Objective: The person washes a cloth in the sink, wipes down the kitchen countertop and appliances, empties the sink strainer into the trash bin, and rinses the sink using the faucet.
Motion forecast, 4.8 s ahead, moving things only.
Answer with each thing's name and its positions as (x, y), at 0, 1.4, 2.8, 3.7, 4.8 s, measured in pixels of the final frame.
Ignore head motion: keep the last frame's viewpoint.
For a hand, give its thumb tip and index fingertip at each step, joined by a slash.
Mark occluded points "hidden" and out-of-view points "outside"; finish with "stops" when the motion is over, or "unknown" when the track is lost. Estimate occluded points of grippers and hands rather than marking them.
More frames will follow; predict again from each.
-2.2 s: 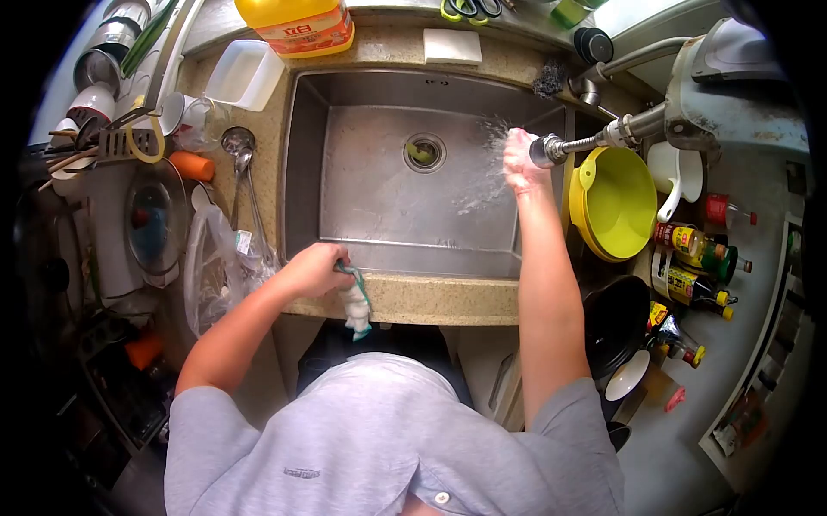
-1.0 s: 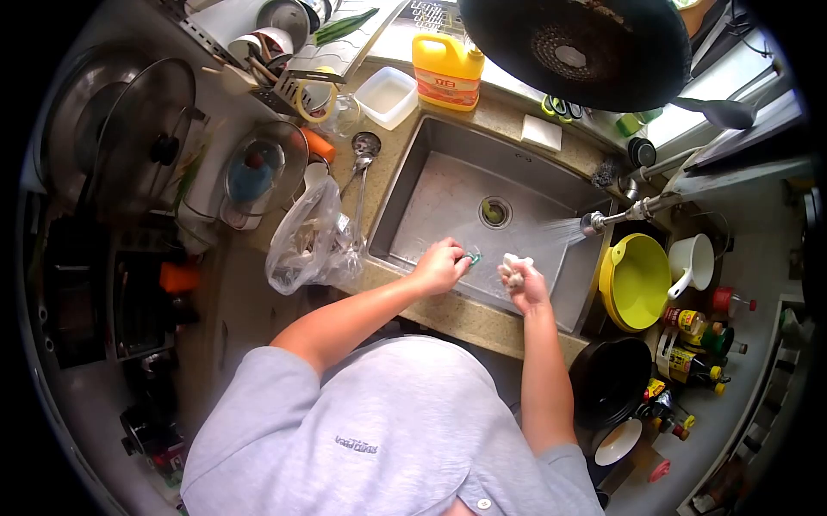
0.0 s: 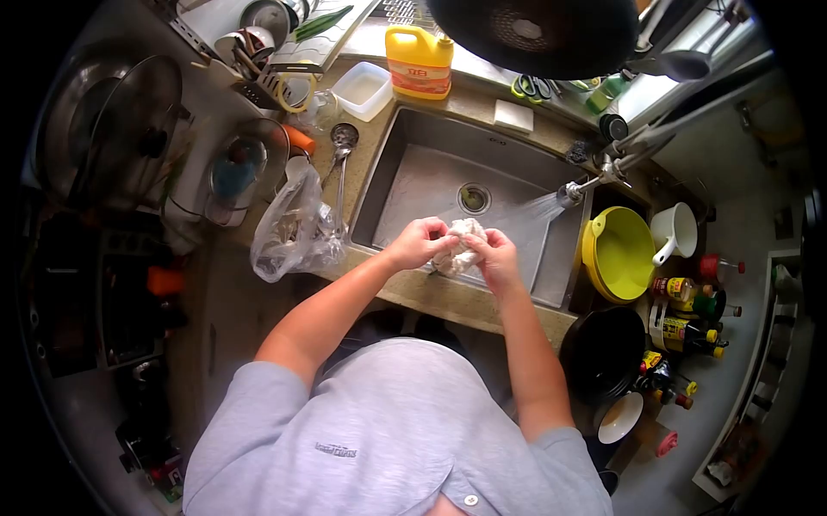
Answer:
white cloth: (461, 245) (431, 283) (440, 287) stops
checked cloth with green trim: (442, 262) (419, 255) (494, 307) stops
short steel spoon: (335, 163) (335, 163) (345, 158) (524, 215) (526, 206)
left hand: (456, 241)/(450, 244) (405, 269)/(412, 260) (342, 167)/(334, 164) (536, 207)/(535, 216) (502, 221)/(511, 210)
right hand: (471, 236)/(472, 235) (436, 290)/(444, 271) (556, 185)/(556, 193) (545, 195)/(544, 194) (547, 203)/(549, 201)

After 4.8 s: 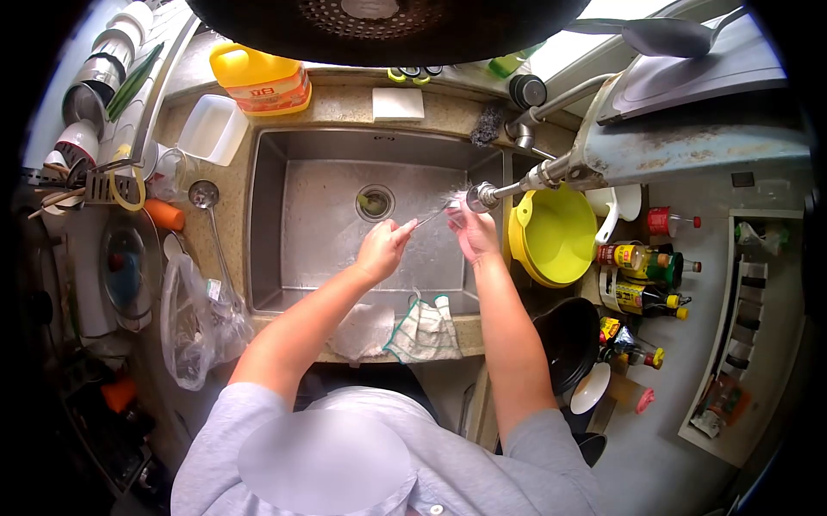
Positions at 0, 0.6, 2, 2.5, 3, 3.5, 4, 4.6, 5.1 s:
short steel spoon: (433, 215) (409, 236) hidden hidden hidden hidden hidden hidden hidden
long steel ladle: (213, 226) (213, 226) (275, 208) (433, 236) (438, 221) (450, 212) (439, 208) (426, 203) (495, 217)
left hand: (408, 240)/(415, 224) (393, 253)/(388, 237) (275, 239)/(283, 232) (438, 235)/(443, 239) (425, 227)/(426, 225) (472, 193)/(466, 204) (443, 203)/(437, 212) (394, 207)/(386, 205) (450, 179)/(455, 179)
right hand: (458, 206)/(460, 201) (421, 222)/(426, 226) (253, 183)/(264, 153) (464, 220)/(480, 210) (461, 183)/(460, 188) (477, 203)/(470, 200) (481, 201)/(474, 199) (475, 194)/(476, 184) (543, 242)/(541, 234)

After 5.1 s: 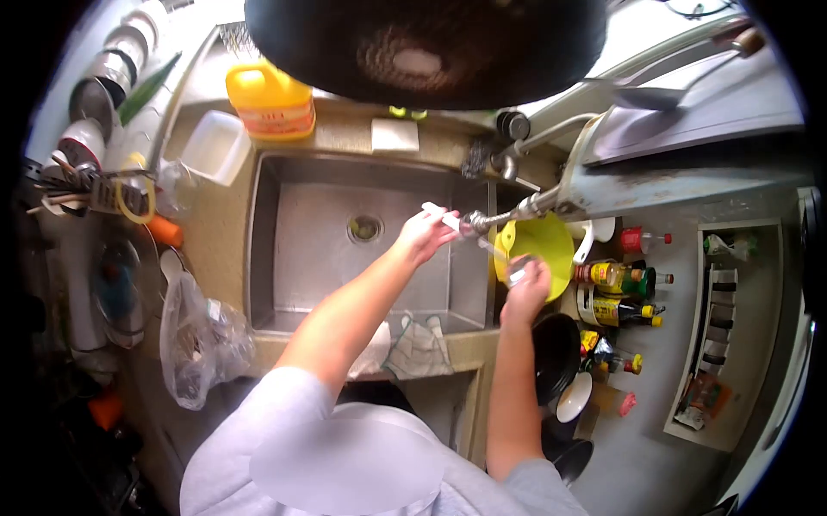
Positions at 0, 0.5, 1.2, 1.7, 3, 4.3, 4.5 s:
long steel ladle: (483, 243) (361, 285) outside outside hidden hidden hidden
left hand: (443, 208)/(447, 208) (379, 230)/(367, 227) (229, 218)/(252, 236) (218, 224)/(245, 239) (319, 311)/(309, 308) (244, 200)/(236, 198) (319, 287)/(311, 288)
right hand: (527, 263)/(526, 257) (382, 261)/(364, 254) unknown

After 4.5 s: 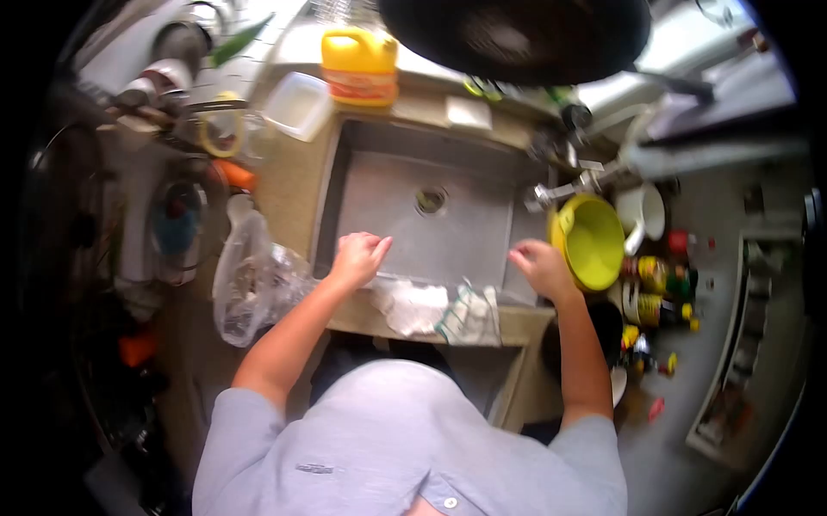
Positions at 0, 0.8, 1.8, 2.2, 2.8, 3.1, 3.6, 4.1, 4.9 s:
trash bin with green liner: hidden hidden (280, 326) (280, 326) (285, 314) (277, 329) (287, 401) (321, 383) (312, 379)
left hand: (389, 239)/(380, 241) (417, 330)/(423, 310) (371, 323)/(362, 309) (308, 359)/(313, 365) (300, 328)/(308, 331) (282, 354)/(282, 357) (275, 440)/(272, 431) (309, 428)/(304, 419) (305, 426)/(302, 417)
right hand: (514, 255)/(520, 251) (461, 336)/(478, 316) (408, 253)/(413, 236) (360, 315)/(360, 299) (391, 303)/(398, 293) (389, 304)/(395, 298) (441, 221)/(442, 214) (429, 204)/(427, 198) (433, 191)/(436, 192)

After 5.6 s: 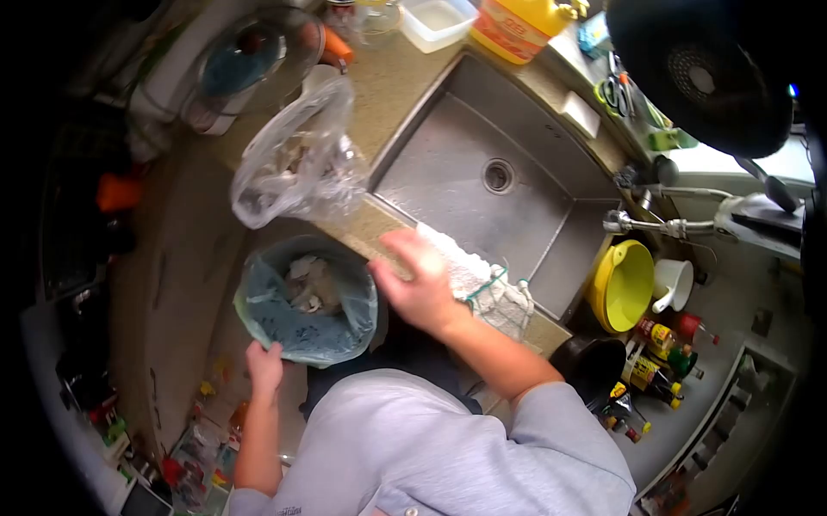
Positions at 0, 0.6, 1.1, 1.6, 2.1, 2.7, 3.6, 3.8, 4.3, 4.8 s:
trash bin with green liner: (308, 302) (317, 300) (312, 298) (310, 299) (303, 307) (290, 308) (295, 307) stops
metal sink strainer cup: (498, 175) (498, 175) (503, 179) (485, 190) (501, 187) (527, 180) (527, 173) stops
greenish vegetable scraps: (392, 262) (307, 296) stops
right hand: (380, 262)/(389, 240) (506, 175)/(513, 170) (505, 183)/(507, 182) (481, 197)/(492, 187) (493, 198)/(515, 176) (518, 193)/(541, 166) (519, 185)/(540, 161) stops

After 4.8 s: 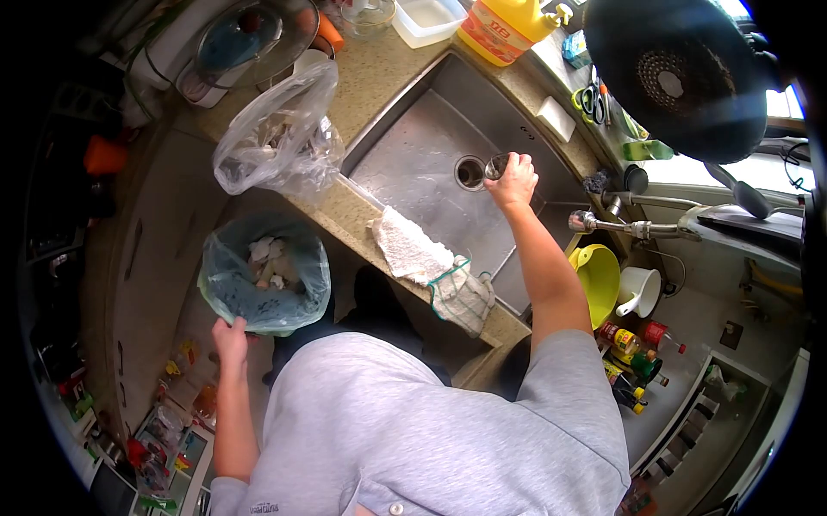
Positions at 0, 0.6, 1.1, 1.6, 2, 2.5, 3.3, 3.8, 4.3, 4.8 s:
metal sink strainer cup: (499, 168) (496, 167) (495, 164) (249, 276) (285, 264) (279, 277) (270, 269) (293, 263) (259, 279) (255, 287)
right hand: (489, 181)/(510, 157) (488, 180)/(508, 155) (485, 177)/(510, 152) (256, 295)/(242, 252) (290, 268)/(291, 258) (272, 279)/(275, 262) (266, 288)/(263, 263) (301, 270)/(283, 259) (251, 269)/(252, 266) (259, 262)/(240, 274)

